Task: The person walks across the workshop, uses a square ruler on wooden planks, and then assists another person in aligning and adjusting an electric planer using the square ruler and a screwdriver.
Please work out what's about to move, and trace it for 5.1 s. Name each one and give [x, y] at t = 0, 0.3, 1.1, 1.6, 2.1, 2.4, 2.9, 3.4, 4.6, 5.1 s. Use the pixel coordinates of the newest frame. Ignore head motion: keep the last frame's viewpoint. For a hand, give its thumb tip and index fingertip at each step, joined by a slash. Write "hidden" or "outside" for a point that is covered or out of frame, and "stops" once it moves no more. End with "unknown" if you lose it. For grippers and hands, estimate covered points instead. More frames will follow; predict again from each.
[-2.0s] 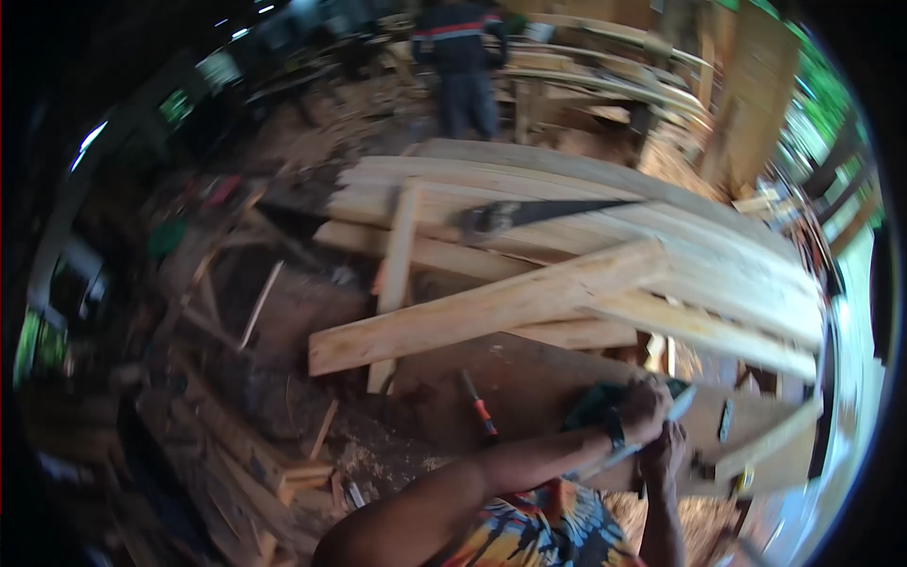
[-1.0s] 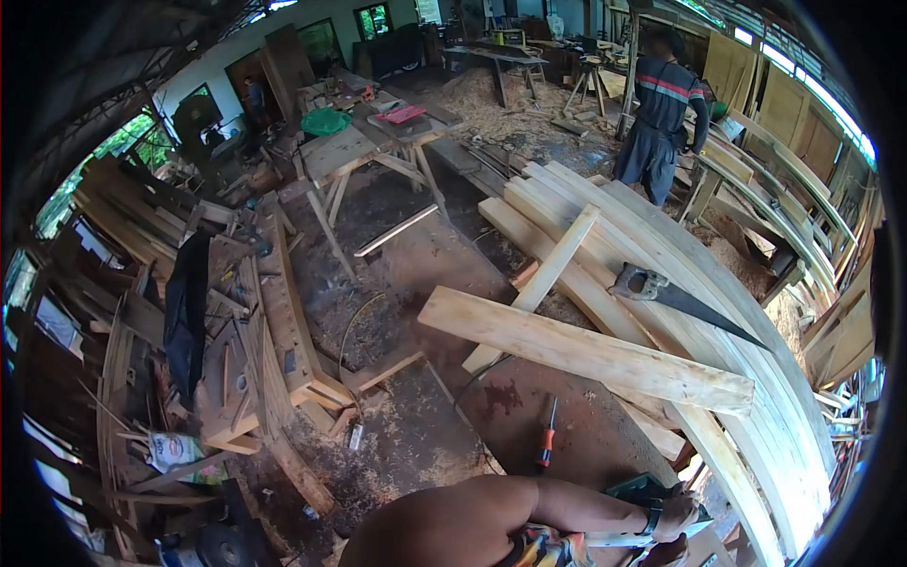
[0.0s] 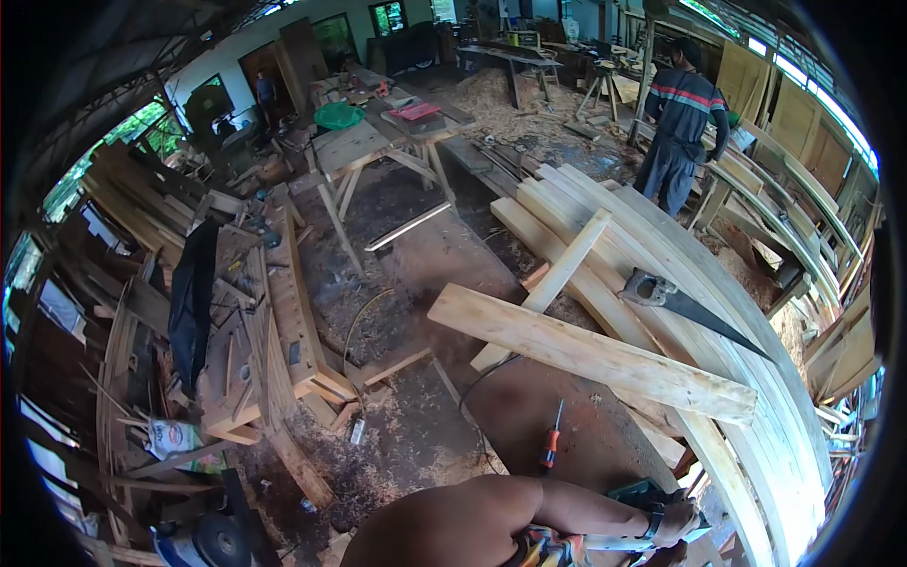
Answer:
teal electric planer: [646, 512] [648, 513] [647, 511] [646, 513] [645, 518] [643, 519] [632, 522] [632, 496] stops
left hand: [673, 535]/[680, 526] [672, 536]/[682, 523] [673, 536]/[683, 521] [683, 525]/[688, 520] [609, 510]/[615, 495] [579, 546]/[585, 518] [594, 545]/[609, 516] [646, 458]/[637, 464] [665, 437]/[646, 451] [552, 436]/[548, 438]
right hand: [658, 541]/[663, 541] [656, 540]/[662, 539] [660, 542]/[663, 539] [656, 549]/[660, 546] outside/[676, 562] [719, 547]/[708, 534] [715, 525]/[699, 520] [719, 518]/[688, 528] [689, 557]/[684, 557] outside

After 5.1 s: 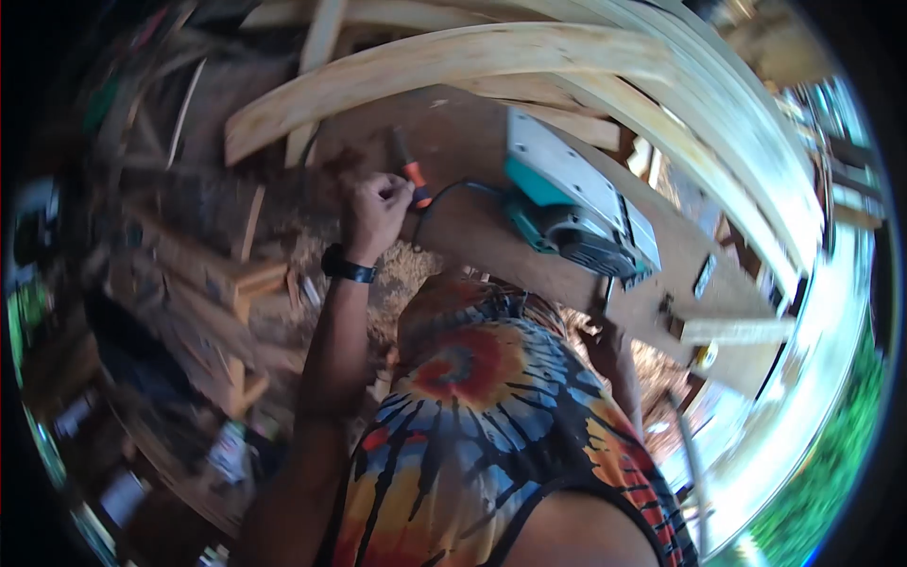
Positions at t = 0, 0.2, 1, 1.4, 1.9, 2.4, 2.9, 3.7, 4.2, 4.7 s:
orange-handled screwdriver: [411, 173] [411, 173] [411, 173] [411, 173] [411, 173] [411, 173] [420, 177] [394, 180] [394, 159] [442, 171]
black-handled socket wrench: [605, 295] [605, 295] [605, 295] [611, 299] [650, 333] [639, 340] [636, 335] [635, 333] [640, 333] [638, 300]
left hand: [407, 186]/[405, 190] [410, 282]/[397, 266] [418, 366]/[416, 368] [425, 332]/[416, 332] [439, 313]/[429, 316] [455, 311]/[440, 308] [438, 202]/[422, 208] [382, 213]/[414, 204] [405, 199]/[391, 195] [409, 206]/[382, 191]
right hand: [582, 329]/[591, 311] [576, 341]/[581, 317] [632, 340]/[632, 336] [606, 300]/[613, 300] [665, 330]/[658, 331] [632, 323]/[635, 322] [624, 326]/[627, 325] [621, 322]/[620, 320] [622, 327]/[621, 330] [629, 319]/[632, 315]

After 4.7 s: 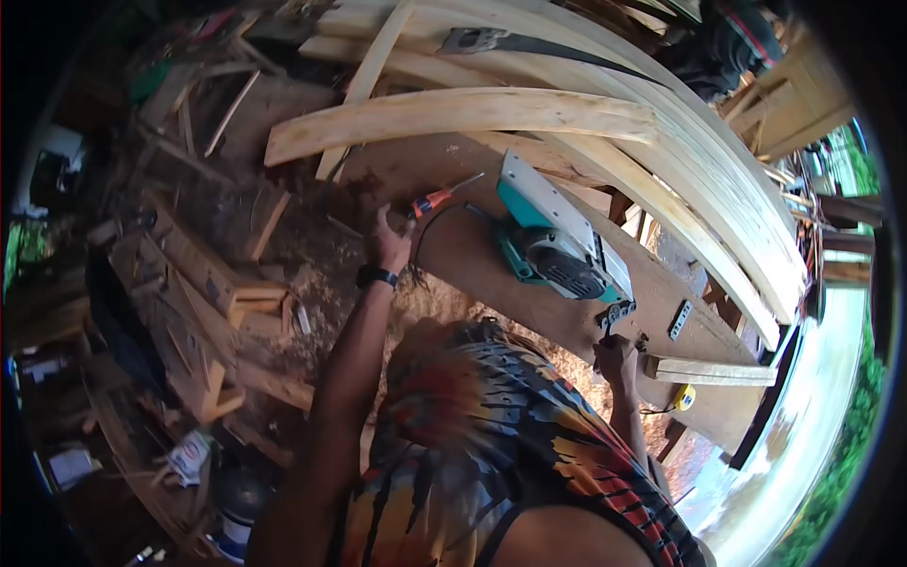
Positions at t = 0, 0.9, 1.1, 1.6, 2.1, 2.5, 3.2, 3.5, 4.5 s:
left hand: [409, 222]/[389, 207] [321, 325]/[319, 330] [305, 318]/[306, 319] [254, 303]/[260, 311] [225, 293]/[227, 288] [209, 238]/[211, 240] [179, 123]/[183, 121] [190, 77]/[194, 75] [215, 13]/[214, 14]
right hand: [597, 346]/[601, 344] [419, 316]/[441, 310] [333, 280]/[344, 266] [258, 255]/[269, 236] [176, 198]/[175, 183] [178, 202]/[188, 194] [181, 118]/[193, 115] [195, 96]/[207, 96] outside

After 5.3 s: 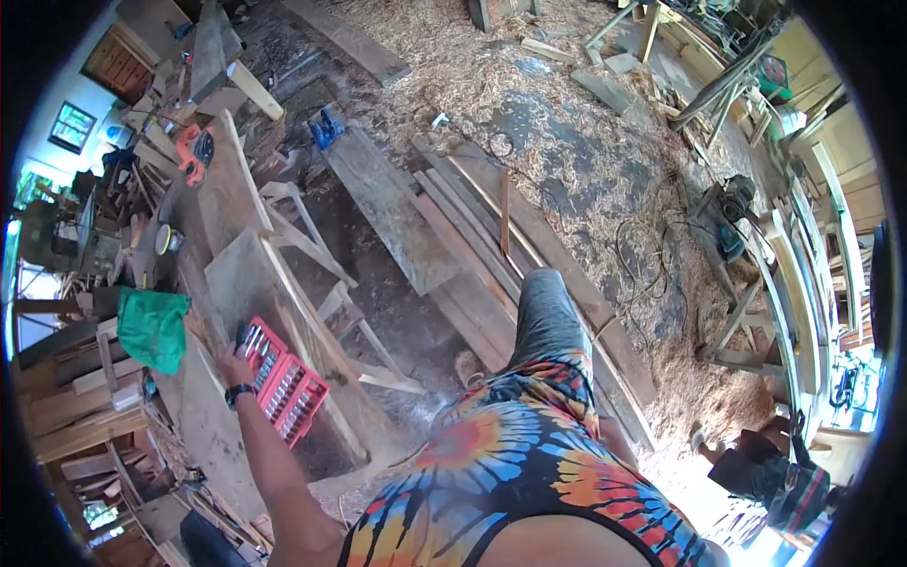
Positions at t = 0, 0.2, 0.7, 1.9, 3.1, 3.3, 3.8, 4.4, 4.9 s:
black-handled driver tool: [242, 342] [226, 327] [447, 209] [341, 131] [276, 48] [250, 43] [221, 28] [208, 19] [199, 22]
left hand: [240, 349]/[233, 343] [228, 333]/[223, 335] [457, 208]/[445, 221] [347, 127]/[349, 137] [280, 44]/[276, 52] [253, 39]/[250, 46] [222, 26]/[220, 30] [209, 20]/[203, 20] [201, 21]/[197, 22]
right hand: [594, 416]/[594, 416] [592, 367]/[592, 367] [642, 177]/[644, 182] [495, 40]/[496, 44] [359, 16]/[361, 20] [346, 15]/[349, 19] [321, 8]/[324, 11] outside outside

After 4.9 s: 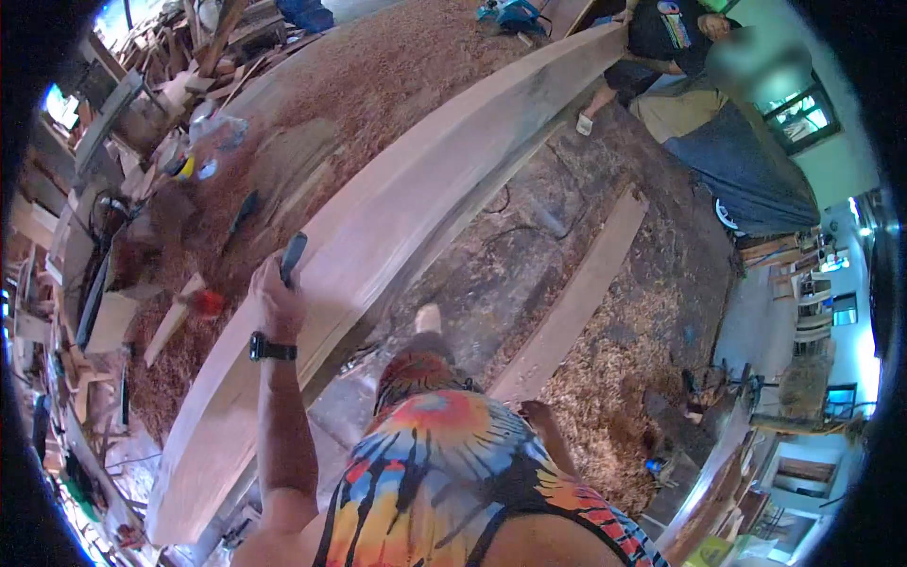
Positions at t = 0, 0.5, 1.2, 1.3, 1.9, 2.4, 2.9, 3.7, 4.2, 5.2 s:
black-handled driver tool: [292, 257] [326, 202] [320, 294] [324, 280] [341, 243] [342, 241] [355, 211] [487, 272] [572, 435] hidden
yellow-handled square ruler: hidden [521, 33] [521, 33] [521, 33] hidden hidden [526, 30] [403, 4] [263, 328] [190, 493]
left hand: [293, 269]/[287, 251] [335, 204]/[327, 202] [328, 283]/[314, 290] [336, 265]/[322, 274] [354, 242]/[343, 255] [357, 240]/[347, 256] [366, 220]/[358, 230] [501, 287]/[488, 288] [567, 423]/[573, 423] [473, 475]/[476, 476]
right hand: [526, 403]/[519, 402] [568, 293]/[565, 293] [563, 49]/[565, 48] [550, 51]/[549, 49] [545, 18]/[545, 23] [522, 13]/[521, 19] [507, 9]/[507, 14] outside/[423, 8] [266, 328]/[276, 325] [200, 495]/[198, 488]

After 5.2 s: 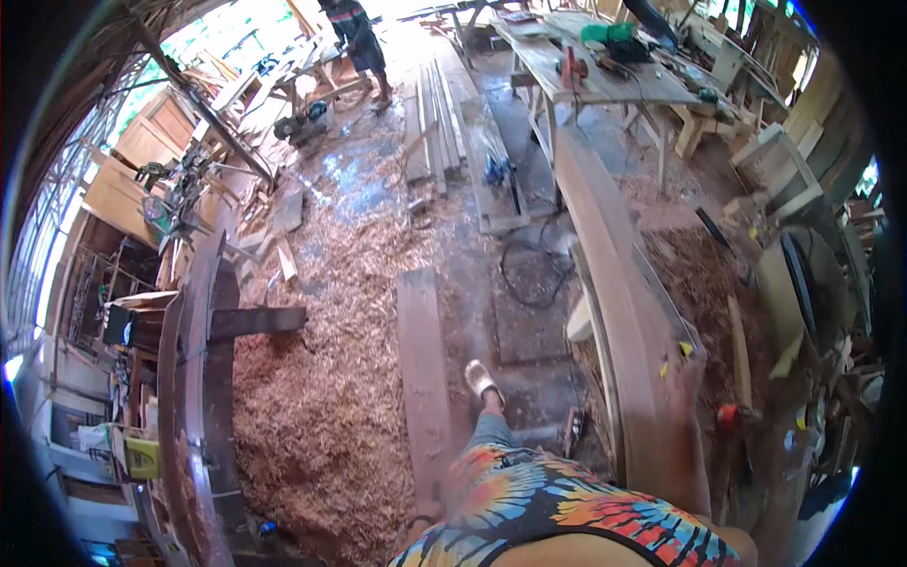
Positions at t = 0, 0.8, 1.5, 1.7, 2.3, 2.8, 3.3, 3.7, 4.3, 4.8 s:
black-handled driver tool: hidden [365, 293] [313, 232] [303, 219] [280, 189] [306, 168] [314, 119] [321, 113] [326, 89] [331, 81]
yellow-handled square ruler: [672, 326] [291, 104] [293, 45] [288, 49] hidden hidden [361, 73] [348, 54] stops
left hand: [439, 496]/[432, 491] [369, 302]/[372, 303] [332, 226]/[334, 229] [333, 223]/[335, 226] [286, 189]/[287, 190] [306, 167]/[305, 172] [314, 120]/[315, 122] [321, 113]/[320, 116] [326, 89]/[327, 90] [333, 80]/[334, 83]
right hand: [662, 335]/[665, 335] [318, 102]/[288, 118] [326, 37]/[287, 49] [303, 48]/[285, 53] [366, 131]/[377, 134] [391, 140]/[394, 143] [363, 70]/[363, 71] [350, 53]/[349, 55] stops

